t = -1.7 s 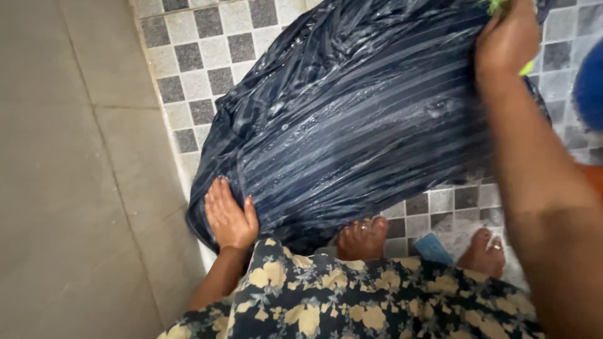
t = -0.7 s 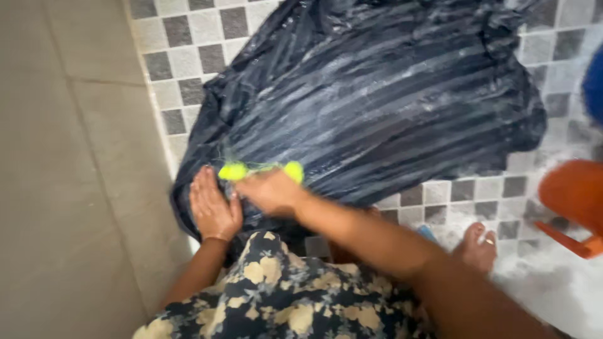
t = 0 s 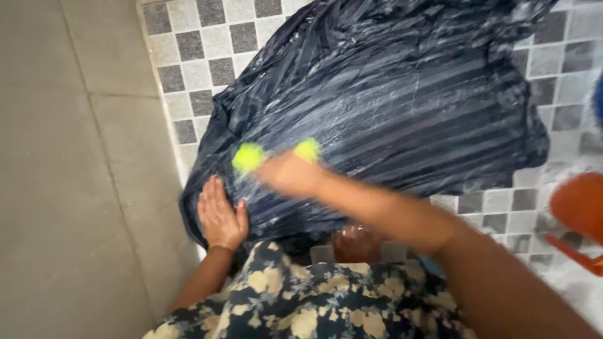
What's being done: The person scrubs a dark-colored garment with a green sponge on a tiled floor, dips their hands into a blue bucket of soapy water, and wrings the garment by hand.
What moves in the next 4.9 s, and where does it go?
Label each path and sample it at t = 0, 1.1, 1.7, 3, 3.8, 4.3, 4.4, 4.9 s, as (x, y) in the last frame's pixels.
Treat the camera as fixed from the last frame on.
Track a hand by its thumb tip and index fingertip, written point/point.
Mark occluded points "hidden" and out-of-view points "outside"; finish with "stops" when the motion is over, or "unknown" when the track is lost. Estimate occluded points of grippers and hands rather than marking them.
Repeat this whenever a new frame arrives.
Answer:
dark striped shirt: (367, 118) (354, 128) (365, 122) (321, 149) (333, 161) (335, 153) (339, 153) (341, 156)
neon green scrubber: (273, 154) (399, 56) (480, 79) (428, 171) (429, 192) (402, 172) (301, 186) (488, 90)
left hand: (243, 205)/(217, 181) (239, 209)/(222, 193) (263, 188)/(259, 184) (248, 164)/(241, 167) (302, 214)/(307, 199) (301, 207)/(266, 165) (298, 206)/(264, 162) (298, 220)/(265, 168)
right hand: (278, 169)/(278, 163) (364, 79)/(367, 79) (455, 90)/(463, 80) (391, 12)/outside (461, 170)/(471, 164) (388, 179)/(403, 159) (315, 197)/(322, 180) (445, 102)/(451, 100)

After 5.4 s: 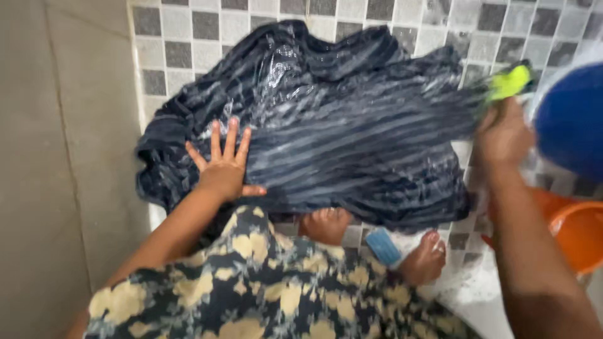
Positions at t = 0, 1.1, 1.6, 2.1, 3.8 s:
dark striped shirt: (330, 127) (338, 118) (332, 124) (319, 123) (307, 142)
neon green scrubber: (507, 87) (289, 120) (262, 134) (483, 62) (421, 143)
right hand: (469, 110)/(476, 101) (303, 133)/(311, 129) (274, 144)/(276, 140) (465, 81)/(476, 79) (499, 29)/(500, 23)

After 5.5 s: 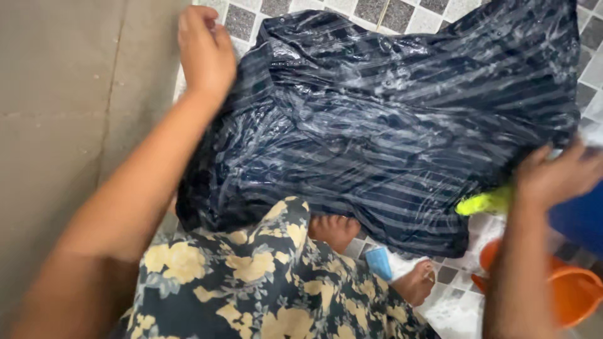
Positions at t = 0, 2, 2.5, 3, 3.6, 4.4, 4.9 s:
dark striped shirt: (367, 132) (441, 137) (429, 136) (436, 155) (453, 165) (454, 172) (471, 166)
neon green scrubber: (490, 202) hidden hidden hidden (381, 65) (358, 107) (470, 95)
left hand: (237, 30)/(232, 21) (275, 97)/(261, 79) (248, 87)/(249, 77) (229, 124)/(233, 112) (310, 123)/(295, 71) (294, 143)/(281, 89) (307, 145)/(295, 86)

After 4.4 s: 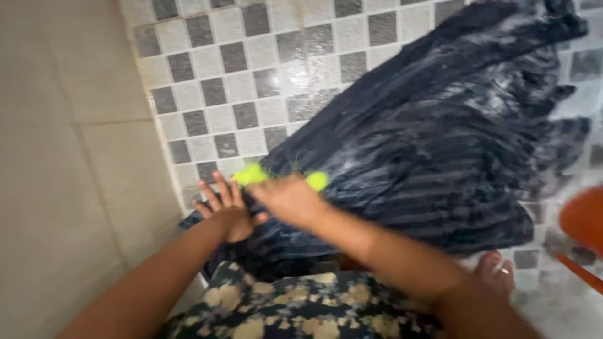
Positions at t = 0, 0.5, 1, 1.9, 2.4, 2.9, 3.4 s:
dark striped shirt: (415, 160) (435, 138) (410, 151) (416, 140) (392, 148) (392, 170) (417, 149)
neon green scrubber: (278, 177) (355, 108) (576, 38) (317, 146) (550, 52) (435, 106) (313, 213)
left hand: (266, 219)/(237, 184) (282, 210)/(247, 173) (280, 211)/(243, 173) (275, 210)/(243, 169) (274, 214)/(237, 171) (274, 217)/(237, 171) (281, 213)/(246, 170)
right hand: (275, 189)/(270, 180) (338, 117)/(341, 103) (492, 3)/(493, 5) (305, 170)/(300, 147) (452, 40)/(457, 45) (437, 132)/(430, 122) (301, 218)/(291, 202)

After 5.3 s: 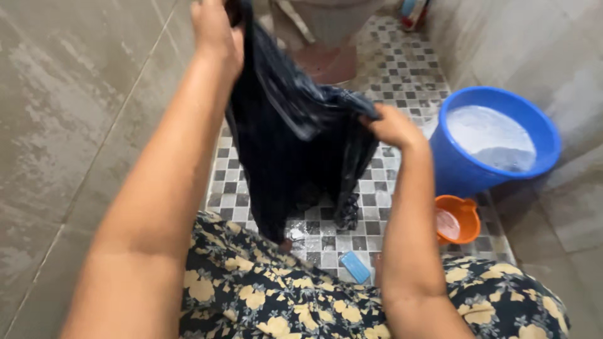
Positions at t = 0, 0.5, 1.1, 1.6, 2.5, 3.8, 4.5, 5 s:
dark striped shirt: (297, 141) (307, 179) (298, 163) (309, 173) (313, 180) (314, 200) (310, 192) (305, 199)
left hand: (240, 11)/(237, 10) (320, 164)/(310, 117) (309, 113)/(303, 96) (296, 140)/(305, 135) (295, 146)/(297, 142) (323, 160)/(327, 150) (316, 152)/(313, 153) (318, 151)/(316, 152)
right hand: (360, 124)/(363, 121) (329, 104)/(340, 89) (346, 124)/(338, 122) (354, 119)/(344, 116) (359, 136)/(355, 132) (358, 130)/(355, 135) (371, 142)/(375, 144) (333, 165)/(334, 161)

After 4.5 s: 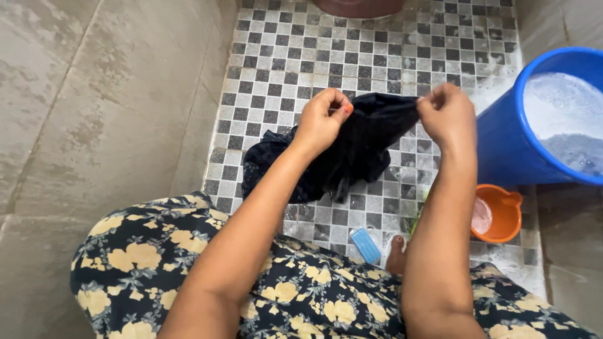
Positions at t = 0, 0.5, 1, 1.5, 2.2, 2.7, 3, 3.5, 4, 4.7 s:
dark striped shirt: (334, 155) (328, 164) (329, 169) (324, 167) (337, 163) (347, 163) (373, 172) (361, 178) (362, 180) (353, 181)
left hand: (349, 107)/(345, 108) (351, 106)/(348, 107) (343, 145)/(339, 140) (364, 133)/(357, 133) (353, 96)/(358, 109) (461, 62)/(463, 77) (417, 98)/(407, 105) (488, 141)/(482, 138) (462, 148)/(456, 146) (447, 144)/(441, 146)
right hand: (422, 99)/(426, 103) (367, 125)/(369, 119) (399, 94)/(409, 98) (417, 80)/(427, 87) (371, 142)/(371, 128) (471, 139)/(480, 130) (475, 150)/(486, 145) (510, 149)/(518, 143) (519, 142)/(520, 143) (477, 156)/(494, 153)

